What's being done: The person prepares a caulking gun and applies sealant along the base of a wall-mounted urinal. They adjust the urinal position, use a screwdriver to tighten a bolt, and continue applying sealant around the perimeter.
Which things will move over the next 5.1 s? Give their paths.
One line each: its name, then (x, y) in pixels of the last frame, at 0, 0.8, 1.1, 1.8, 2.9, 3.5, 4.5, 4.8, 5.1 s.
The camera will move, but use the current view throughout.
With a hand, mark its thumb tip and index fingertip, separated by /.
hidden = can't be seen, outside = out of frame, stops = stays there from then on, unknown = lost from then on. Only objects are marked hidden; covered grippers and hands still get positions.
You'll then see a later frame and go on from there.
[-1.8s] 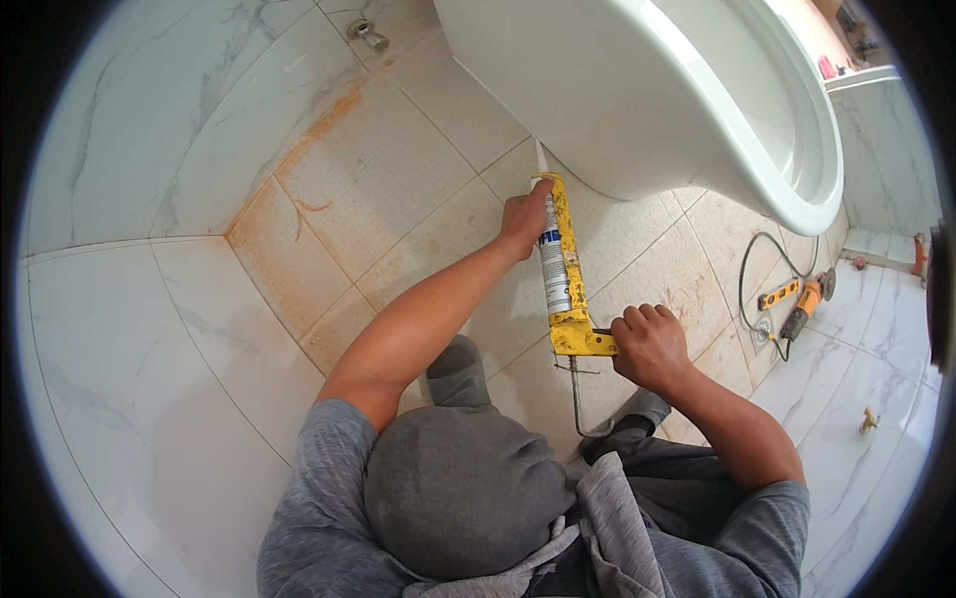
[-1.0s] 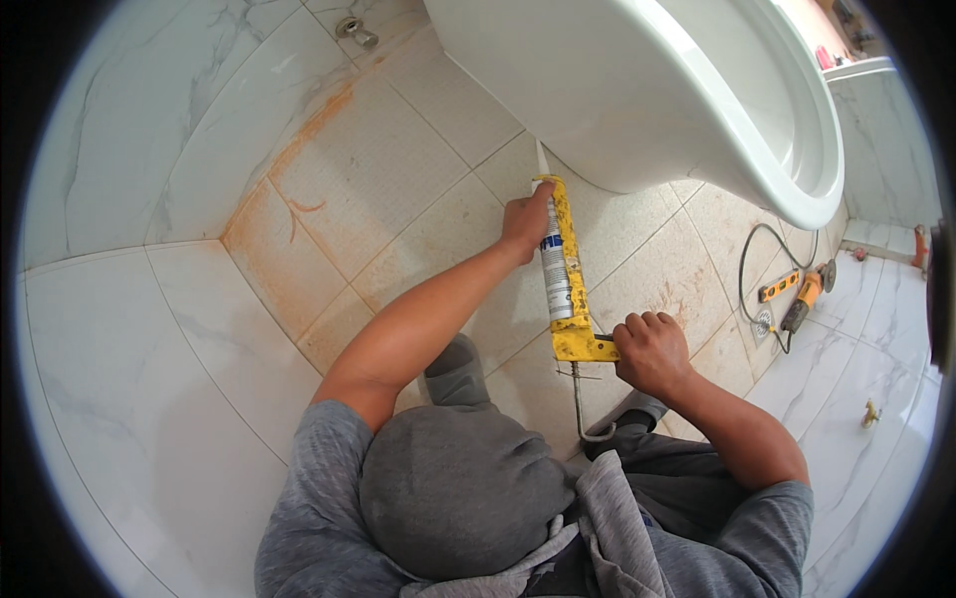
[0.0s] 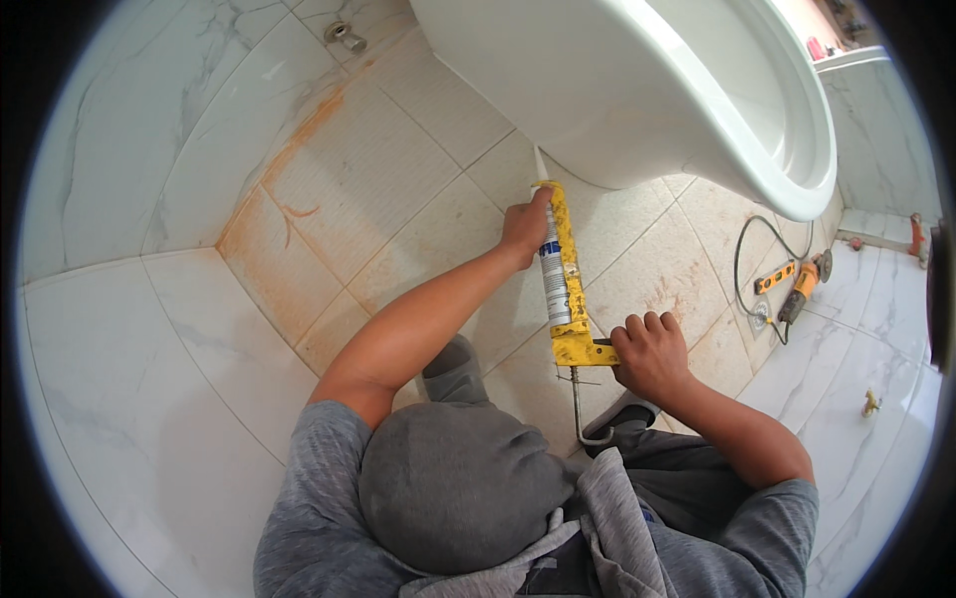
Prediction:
left hand: (548, 188)/(554, 214) (546, 174)/(538, 198) (535, 178)/(555, 192) (540, 176)/(562, 186) (536, 179)/(557, 188) (533, 184)/(553, 193) (530, 195)/(549, 204) stops
right hand: (622, 354)/(624, 342) (613, 344)/(617, 324) (621, 344)/(624, 329) (630, 336)/(634, 330) (641, 337)/(645, 329) (642, 333)/(647, 326) stops

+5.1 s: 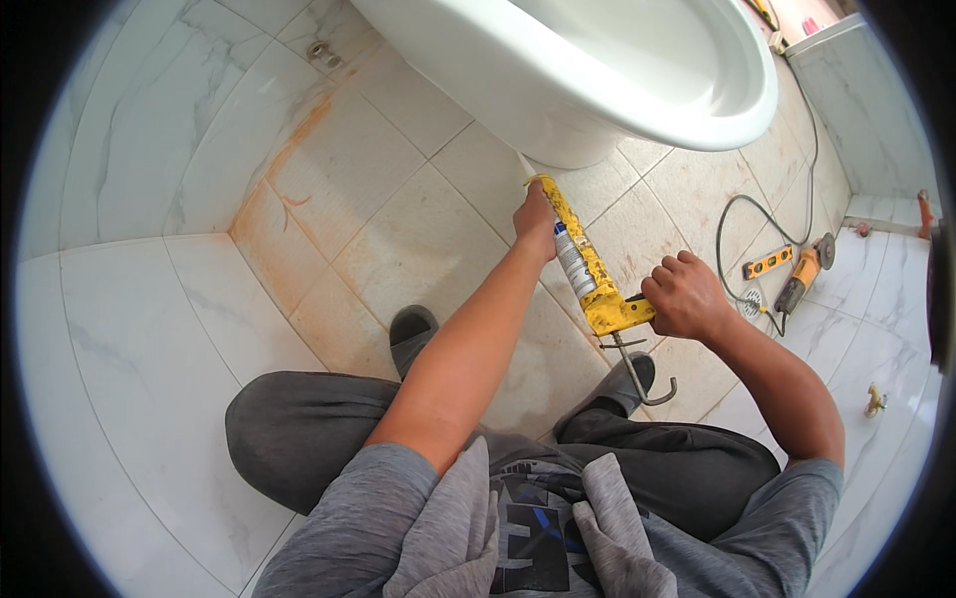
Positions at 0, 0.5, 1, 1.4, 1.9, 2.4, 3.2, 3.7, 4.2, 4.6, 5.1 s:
yellow caulking gun with sealant tube: (581, 263) (581, 265) (581, 263) (583, 264) (581, 262) (580, 258) (582, 255) (580, 252) (580, 249) (571, 242) (572, 239)
left hand: (534, 182)/(551, 194) (535, 181)/(552, 193) (535, 180)/(554, 193) (534, 180)/(556, 194) (534, 175)/(557, 194) (536, 169)/(557, 191) (536, 165)/(559, 188) (533, 163)/(556, 185) (527, 161)/(551, 179) (519, 153)/(545, 169) (512, 146)/(544, 162)
right hand: (659, 307)/(660, 297) (656, 305)/(657, 296) (654, 302)/(658, 296) (654, 302)/(658, 296) (649, 302)/(655, 296) (650, 297)/(657, 292) (653, 291)/(661, 290) (654, 287)/(662, 285) (650, 272)/(642, 259) (657, 280)/(658, 270) (663, 274)/(661, 265)

